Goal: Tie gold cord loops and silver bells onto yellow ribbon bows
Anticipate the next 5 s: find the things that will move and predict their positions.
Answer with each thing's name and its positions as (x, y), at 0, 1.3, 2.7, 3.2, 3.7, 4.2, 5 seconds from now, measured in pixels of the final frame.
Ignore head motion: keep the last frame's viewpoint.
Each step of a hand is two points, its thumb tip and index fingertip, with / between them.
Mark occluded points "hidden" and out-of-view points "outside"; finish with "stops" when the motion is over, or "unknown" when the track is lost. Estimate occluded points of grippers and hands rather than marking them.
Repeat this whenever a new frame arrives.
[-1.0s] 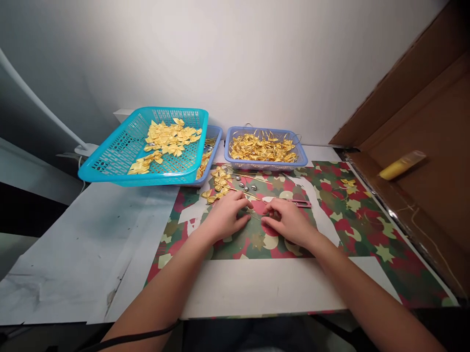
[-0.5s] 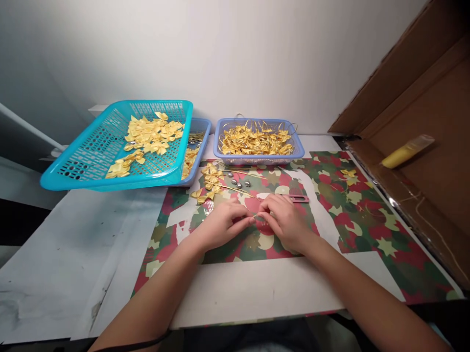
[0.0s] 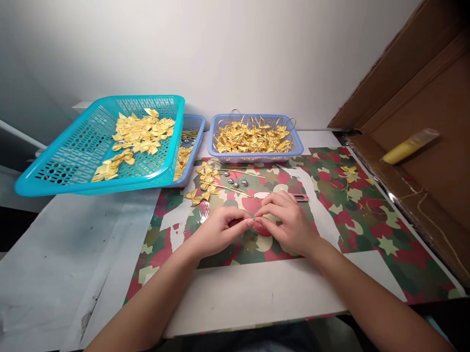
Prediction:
left hand: (254, 221)/(249, 235) (256, 215)/(252, 225) (252, 218)/(247, 230) (252, 224)/(245, 234) (254, 222)/(245, 232) (251, 218)/(246, 228) (251, 223)/(245, 232)

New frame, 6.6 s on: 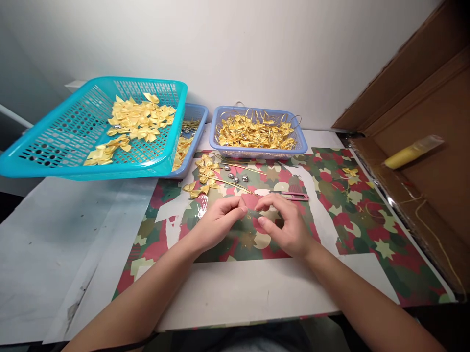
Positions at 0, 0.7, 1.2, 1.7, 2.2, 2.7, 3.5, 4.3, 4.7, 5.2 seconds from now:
gold cord: (251, 213) (253, 219) (253, 212) (253, 218) (253, 216) (251, 213) (254, 213) (252, 213) (254, 219) (253, 224)
left hand: (247, 207)/(237, 220) (252, 208)/(240, 221) (252, 207)/(241, 222) (253, 208)/(244, 224) (251, 206)/(244, 222) (245, 202)/(238, 217) (251, 213)/(249, 217) (249, 212)/(248, 218) (252, 211)/(249, 219) (258, 217)/(249, 225)
right hand: (260, 218)/(258, 216) (257, 222)/(261, 234) (266, 214)/(258, 225) (257, 217)/(253, 232) (264, 216)/(254, 228) (260, 218)/(251, 230) (257, 211)/(256, 225) (257, 213)/(254, 226) (260, 209)/(254, 210) (257, 215)/(260, 220)

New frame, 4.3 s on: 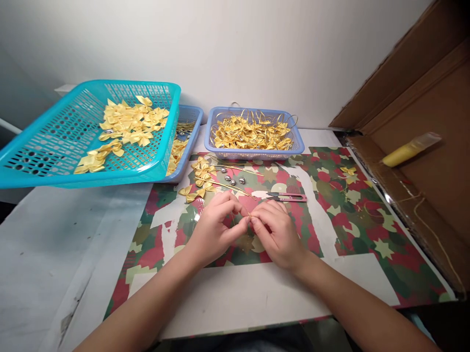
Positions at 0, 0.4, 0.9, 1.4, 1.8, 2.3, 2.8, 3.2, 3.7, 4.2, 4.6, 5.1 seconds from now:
gold cord: (249, 217) (251, 223) (250, 229) (252, 232) (252, 228) (252, 230) (251, 231) (252, 229) (255, 228) (249, 222) stops
left hand: (245, 216)/(245, 222) (249, 215)/(246, 223) (254, 221)/(245, 230) (252, 224)/(245, 233) (253, 223)/(245, 231) (254, 222)/(248, 230) (254, 223)/(246, 231) (254, 223)/(247, 232) (254, 223)/(248, 232) (253, 228)/(252, 220) (252, 225)/(251, 225) (250, 221)/(248, 228)
right hand: (254, 217)/(251, 230) (256, 213)/(251, 213) (254, 219)/(257, 224) (256, 219)/(257, 227) (256, 220)/(258, 225) (253, 224)/(254, 232) (252, 225)/(253, 231) (259, 223)/(263, 236) (260, 224)/(265, 235) (262, 223)/(267, 234) (258, 224)/(260, 233) (259, 222)/(264, 232)

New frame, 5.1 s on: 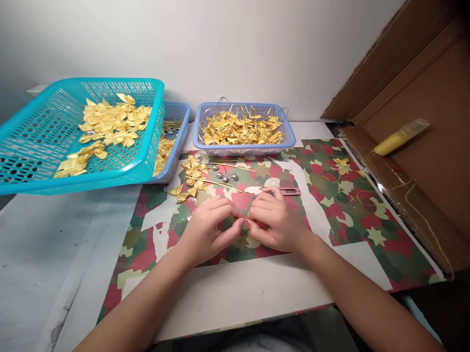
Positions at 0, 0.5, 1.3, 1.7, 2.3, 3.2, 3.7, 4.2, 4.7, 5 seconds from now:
pink thread snips: (283, 191) (283, 191) (283, 191) (283, 191) (283, 191) (283, 191) (283, 191) (283, 191) (279, 192) (264, 200)
left hand: (242, 218)/(240, 225) (241, 216)/(238, 227) (241, 218)/(244, 234) (242, 216)/(242, 228) (244, 221)/(245, 222) (231, 219)/(231, 226) (243, 224)/(248, 201) (243, 208)/(248, 215) (250, 215)/(249, 228) (248, 216)/(248, 227)
right hand: (251, 218)/(257, 227) (254, 216)/(263, 226) (256, 216)/(263, 226) (255, 218)/(264, 228) (255, 219)/(263, 227) (256, 219)/(266, 226) (256, 213)/(263, 225) (249, 217)/(254, 227) (275, 193)/(281, 192) (268, 201)/(269, 205)

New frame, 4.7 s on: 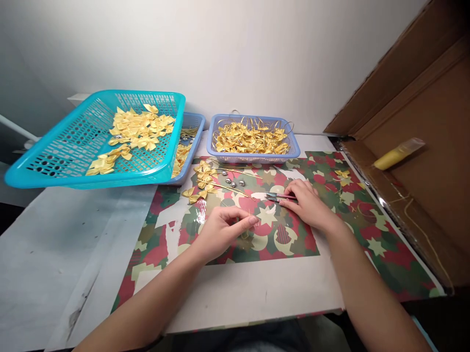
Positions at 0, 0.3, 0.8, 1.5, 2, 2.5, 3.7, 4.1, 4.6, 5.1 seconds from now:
gold cord: (257, 227) (257, 223) (255, 226) (257, 226) (255, 227) hidden (306, 214) (295, 211) (289, 219) (281, 226)
pink thread snips: (283, 198) (271, 205) (266, 219) (267, 219) (280, 198) (284, 194) stops
yellow ribbon bow: (191, 196) (191, 196) (191, 196) (191, 196) (191, 196) (191, 196) (191, 196) (191, 196) (192, 199) (202, 196)
left hand: (258, 217)/(256, 230) (255, 219)/(255, 230) (255, 223)/(252, 235) (258, 224)/(251, 237) (257, 221)/(255, 231) (271, 260)/(275, 254) (296, 315)/(292, 305) (228, 214)/(234, 206) (196, 201)/(196, 205) (209, 200)/(198, 201)
right hand: (280, 200)/(286, 199) (274, 206)/(275, 210) (268, 219)/(273, 222) (268, 218)/(274, 223) (279, 198)/(283, 201) (247, 229)/(248, 251) (312, 171)/(312, 172) (321, 172)/(321, 172) (288, 185)/(289, 188) (267, 199)/(266, 204)

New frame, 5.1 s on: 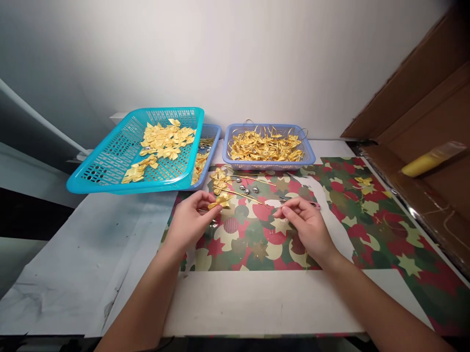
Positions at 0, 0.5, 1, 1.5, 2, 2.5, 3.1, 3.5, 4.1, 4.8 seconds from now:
gold cord: (297, 235) (264, 240) (265, 245) (269, 245) (273, 252) (271, 227) hidden hidden hidden hidden
yellow ribbon bow: (218, 202) (254, 224) (259, 233) (264, 232) (265, 235) (259, 224) (263, 230) (263, 230) (264, 234) (261, 230)
left hand: (225, 206)/(214, 207) (263, 233)/(245, 225) (265, 242)/(252, 238) (264, 234)/(254, 241) (265, 239)/(257, 234) (259, 228)/(258, 220) (263, 237)/(262, 222) (263, 238)/(262, 221) (263, 241)/(265, 225) (261, 237)/(260, 220)
right hand: (282, 207)/(281, 211) (262, 229)/(260, 232) (263, 229)/(261, 233) (270, 227)/(268, 231) (269, 230)/(267, 232) (275, 225)/(275, 232) (273, 236)/(268, 244) (273, 236)/(267, 245) (264, 237)/(265, 247) (262, 235)/(260, 239)

